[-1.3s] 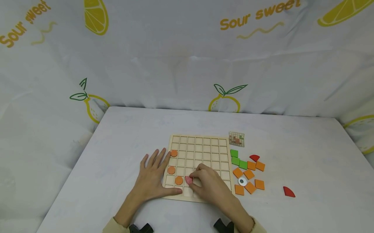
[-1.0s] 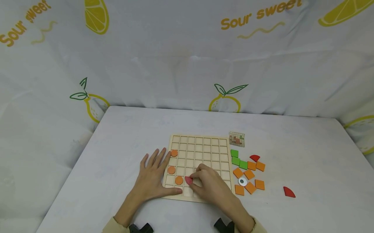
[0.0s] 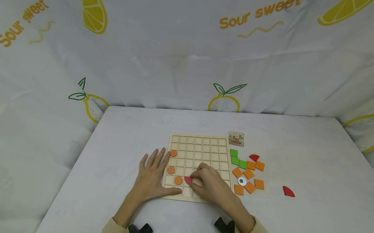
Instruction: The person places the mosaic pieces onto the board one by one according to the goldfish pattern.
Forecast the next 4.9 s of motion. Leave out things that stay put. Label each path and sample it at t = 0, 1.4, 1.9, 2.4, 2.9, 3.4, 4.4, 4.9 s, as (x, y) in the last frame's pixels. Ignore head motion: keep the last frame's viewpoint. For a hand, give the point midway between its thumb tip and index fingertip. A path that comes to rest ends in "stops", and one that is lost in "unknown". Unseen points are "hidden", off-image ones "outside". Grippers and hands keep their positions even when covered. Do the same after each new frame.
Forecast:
right hand: (193, 183) (221, 178) (236, 180) (245, 184) stops

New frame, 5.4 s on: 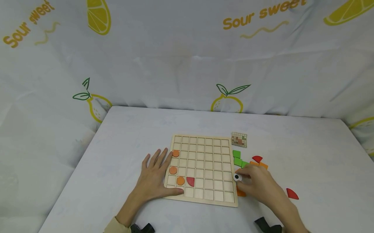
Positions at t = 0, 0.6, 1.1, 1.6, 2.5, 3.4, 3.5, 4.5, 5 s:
white round eye tile: (238, 177) (227, 173) (210, 169) (195, 169) (190, 172) stops
right hand: (242, 181) (230, 176) (214, 172) (199, 172) (195, 173) (195, 174) (195, 174) (201, 171) (218, 169)

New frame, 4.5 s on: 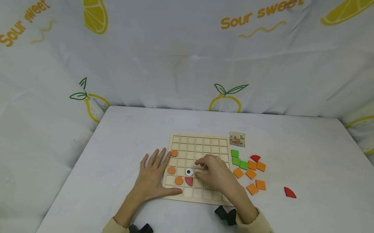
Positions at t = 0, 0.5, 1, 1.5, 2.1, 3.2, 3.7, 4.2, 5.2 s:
orange square tile: (238, 173) (238, 173) (238, 172) (238, 172) (239, 172) (241, 170) (231, 164) (216, 161) (191, 163)
right hand: (199, 171) (217, 169) (234, 169) (239, 172) (241, 176) (242, 173) (232, 166) (218, 163) (194, 164)

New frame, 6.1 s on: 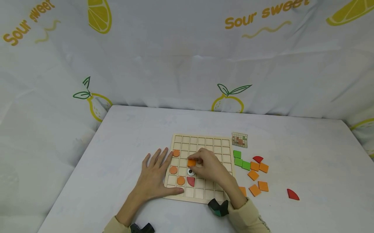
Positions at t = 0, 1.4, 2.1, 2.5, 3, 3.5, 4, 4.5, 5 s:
right hand: (193, 164) (195, 163) (218, 155) (238, 150) (260, 150) (263, 158) (259, 156) (262, 159) (261, 156)

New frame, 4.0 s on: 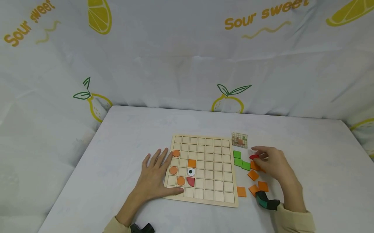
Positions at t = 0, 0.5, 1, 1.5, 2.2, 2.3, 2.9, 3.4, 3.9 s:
red quarter-circle tile: (255, 157) (254, 157) (254, 156) (253, 156) (242, 152) (240, 151) (222, 150) (207, 151) (193, 154)
right hand: (259, 156) (262, 159) (261, 156) (258, 157) (246, 153) (244, 152) (227, 153) (211, 153) (198, 156)

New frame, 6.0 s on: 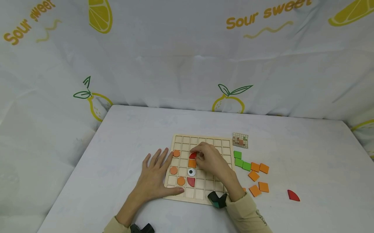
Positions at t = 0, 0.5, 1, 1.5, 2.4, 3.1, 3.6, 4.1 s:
right hand: (198, 156) (198, 157) (199, 157) (211, 159) (252, 164) (256, 169) (256, 171) (257, 177)

